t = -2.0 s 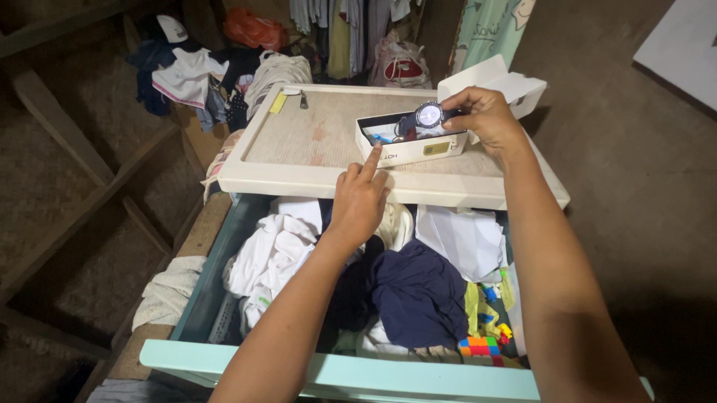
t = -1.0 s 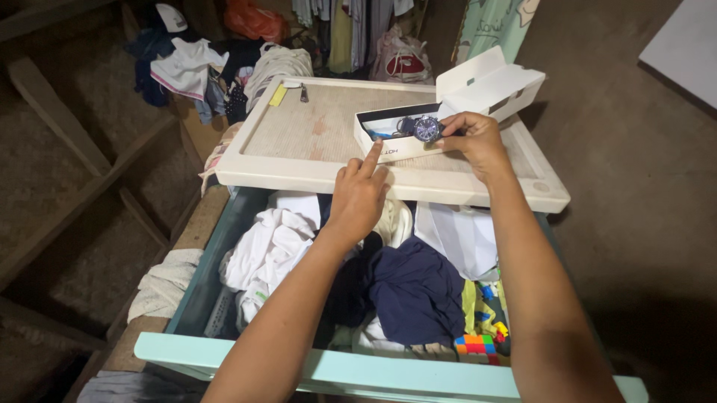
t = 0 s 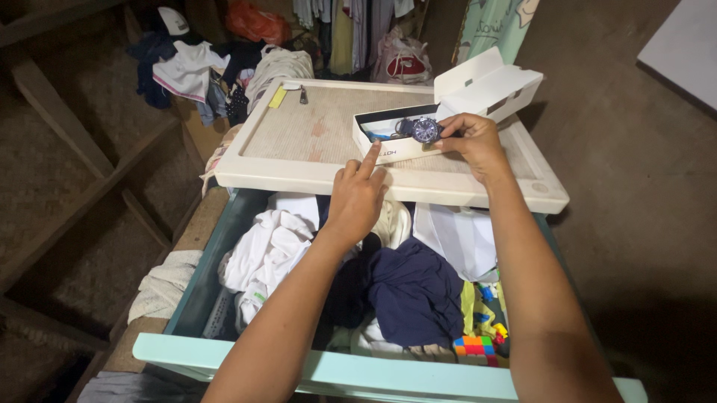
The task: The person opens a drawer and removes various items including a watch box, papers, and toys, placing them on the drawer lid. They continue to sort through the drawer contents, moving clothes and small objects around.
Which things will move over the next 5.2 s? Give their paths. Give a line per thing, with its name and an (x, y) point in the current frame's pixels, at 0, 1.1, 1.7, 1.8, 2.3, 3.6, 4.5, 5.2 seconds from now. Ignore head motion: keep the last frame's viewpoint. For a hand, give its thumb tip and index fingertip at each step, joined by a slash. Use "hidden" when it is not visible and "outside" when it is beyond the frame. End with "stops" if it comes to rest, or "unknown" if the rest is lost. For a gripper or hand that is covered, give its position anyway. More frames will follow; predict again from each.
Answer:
dark blue wristwatch: (425, 131) (426, 126) (405, 77) (399, 75) (413, 124) stops
folded white paper: (456, 238) (456, 238) (456, 238) (456, 238) (456, 238) (456, 238) (519, 253) (385, 109)
left hand: (382, 191)/(382, 174) (380, 192)/(382, 173) (382, 191)/(380, 174) (382, 190)/(380, 175) (382, 191)/(381, 176) (384, 192)/(387, 163) (440, 206)/(429, 177) (343, 129)/(337, 114)
right hand: (438, 145)/(445, 136) (443, 141)/(449, 131) (422, 85)/(425, 71) (417, 80)/(420, 66) (431, 129)/(421, 114) (466, 221)/(463, 217) (522, 213)/(498, 204) (496, 153)/(495, 140)

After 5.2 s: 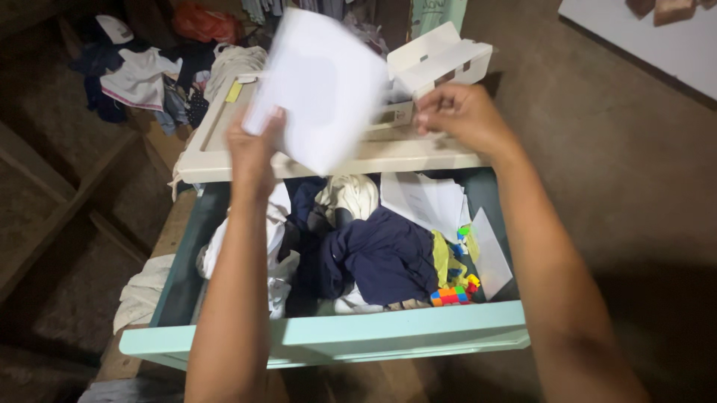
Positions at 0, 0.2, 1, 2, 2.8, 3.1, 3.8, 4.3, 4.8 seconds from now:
folded white paper: (317, 90) (255, 114) (277, 136) (259, 141) hidden hidden hidden hidden hidden
white sheet with printed text: (423, 201) (423, 201) (390, 188) (367, 140) (263, 142) (268, 129) (277, 117) stops
yellow cloth: (445, 259) (445, 259) (445, 259) (445, 259) (445, 259) (445, 259) (445, 259) (428, 268) (334, 232)
left hand: (282, 112)/(275, 99) (221, 117)/(217, 113) (260, 135)/(241, 126) (345, 151)/(337, 120) (270, 149)/(222, 102) (297, 176)/(288, 128) (424, 227)/(433, 207) (413, 256)/(419, 259) (325, 226)/(325, 229)
right hand: (421, 119)/(420, 108) (415, 191)/(419, 193) (416, 201)/(403, 191) (421, 118)/(411, 112) (426, 125)/(418, 125) (435, 128)/(428, 126) (467, 190)/(467, 197) (464, 192)/(469, 199) (449, 193)/(451, 198)

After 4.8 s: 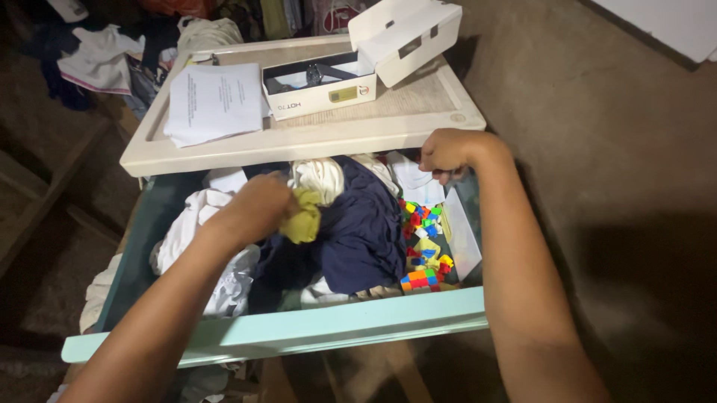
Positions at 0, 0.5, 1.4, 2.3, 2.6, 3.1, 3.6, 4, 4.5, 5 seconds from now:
white paper with blue stripe: (417, 179) (417, 181) (417, 190) (388, 131) (303, 80) (218, 108) (221, 116) (233, 100) hidden hidden
lined paper pad: (462, 233) (462, 233) (462, 233) (462, 233) (462, 233) (440, 257) (426, 184) (262, 64) (224, 89) (226, 96)
yellow cloth: (301, 216) (277, 219) stops
handful of colorful plastic pieces: hidden hidden hidden hidden (388, 180) (388, 180) (388, 180) (388, 180) (388, 180) (409, 175)
left hand: (286, 212)/(287, 216) (391, 228)/(392, 213) (388, 229)/(389, 195) (367, 144)/(340, 121) (274, 86)/(244, 61) (183, 92)/(174, 61) (194, 97)/(188, 92) (221, 104)/(219, 92) (217, 101)/(187, 74) (328, 157)/(329, 144)
right hand: (424, 168)/(427, 174) (423, 178)/(425, 178) (425, 175)/(423, 174) (412, 106)/(408, 102) (394, 120)/(391, 132) (412, 245)/(421, 236) (435, 170)/(427, 167) (290, 47)/(288, 27) (296, 81)/(300, 85) (430, 191)/(427, 177)

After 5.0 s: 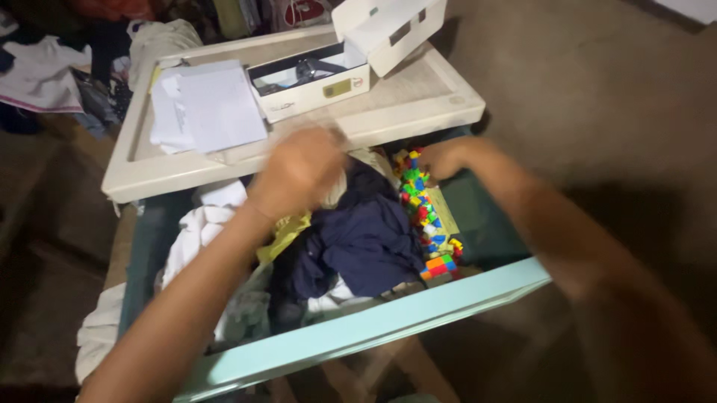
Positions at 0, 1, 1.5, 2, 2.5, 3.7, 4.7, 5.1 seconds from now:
dark blue wristwatch: (306, 69) (306, 69) (306, 69) (296, 68) (255, 59) (265, 61) (264, 64) (269, 66)
navy blue garment: (364, 238) (375, 251) (364, 242) stops
handful of colorful plastic pieces: (412, 177) (431, 237) (427, 221) (424, 187) (364, 53) (312, 79) stops
handful of colorful plastic pieces: hidden hidden hidden hidden hidden (431, 220) (431, 220) (439, 237)
left hand: (337, 169)/(338, 156) (392, 254)/(387, 223) (365, 170)/(362, 161) (301, 74)/(297, 52) (259, 64)/(255, 46) (263, 71)/(266, 54) (263, 72)/(266, 56) (266, 77)/(270, 61)
right hand: (432, 190)/(426, 175) (439, 247)/(425, 229) (436, 234)/(413, 221) (431, 206)/(407, 193) (370, 78)/(348, 61) (420, 186)/(405, 180) (408, 197)/(400, 174) (447, 266)/(420, 234)

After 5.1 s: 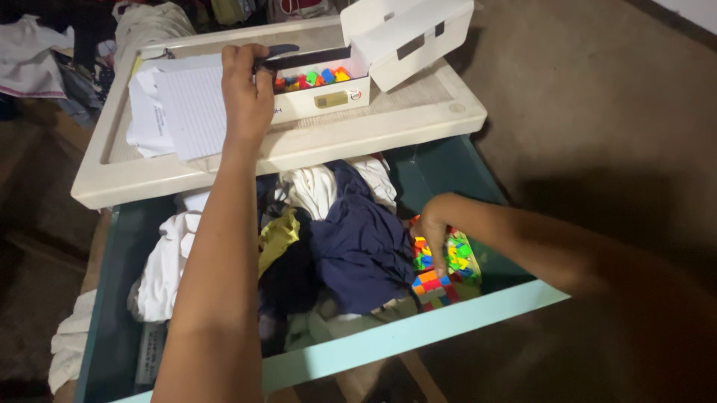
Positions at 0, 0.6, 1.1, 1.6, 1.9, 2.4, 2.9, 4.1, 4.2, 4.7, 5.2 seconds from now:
dark blue wristwatch: (263, 60) (256, 61) (256, 62) (254, 64) (248, 66) (263, 67) (273, 68) (272, 71) (270, 69) (264, 64) (255, 64)
handful of colorful plastic pieces: (439, 246) (426, 243) (413, 152) (329, 30) (309, 70) (319, 75) (319, 75) (319, 75) (319, 75) (319, 75) hidden
handful of colorful plastic pieces: hidden hidden (426, 238) (426, 238) (426, 238) (426, 238) (426, 238) (427, 239) (440, 227) (412, 88) (310, 63)
left hand: (260, 73)/(265, 55) (252, 72)/(253, 54) (246, 70)/(252, 53) (238, 76)/(251, 56) (232, 75)/(243, 55) (249, 79)/(258, 63) (257, 81)/(265, 64) (259, 78)/(266, 64) (259, 76)/(265, 62) (253, 73)/(257, 57) (247, 74)/(250, 55)
right hand: (446, 275)/(418, 239) (426, 265)/(415, 247) (412, 178)/(397, 164) (328, 65)/(312, 46) (325, 73)/(308, 56) (385, 103)/(377, 104) (399, 178)/(385, 154) (432, 251)/(424, 245) (433, 244)/(427, 237) (388, 106)/(381, 101) (289, 65)/(293, 54)

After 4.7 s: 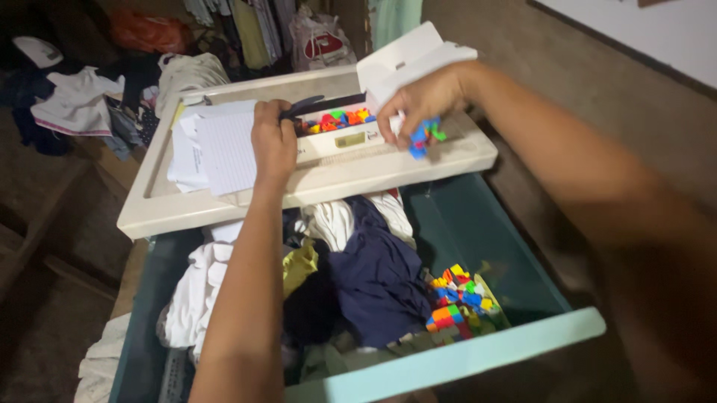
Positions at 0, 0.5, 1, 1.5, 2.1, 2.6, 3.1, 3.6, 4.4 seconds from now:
dark blue wristwatch: (292, 114) (285, 115) (296, 123) (306, 127) (304, 128) (298, 120) (291, 117) (292, 118) hidden
handful of colorful plastic pieces: (421, 135) (333, 114) (332, 129) (332, 129) (332, 129) (332, 129) (332, 129) hidden hidden
handful of colorful plastic pieces: (457, 287) (457, 287) (457, 287) (456, 301) (458, 307) (446, 261) (353, 94) (345, 120) (345, 120)
left hand: (282, 121)/(287, 108) (278, 122)/(281, 106) (284, 129)/(290, 118) (290, 130)/(299, 121) (290, 129)/(297, 121) (286, 123)/(291, 112) (278, 121)/(284, 111) (282, 121)/(287, 111) (316, 133)/(308, 121)
right hand: (402, 149)/(396, 145) (314, 113)/(318, 104) (388, 130)/(385, 133) (480, 311)/(443, 295) (483, 327)/(468, 317) (461, 281)/(451, 271) (348, 123)/(345, 111) (342, 105)/(340, 86) (444, 325)/(425, 314)

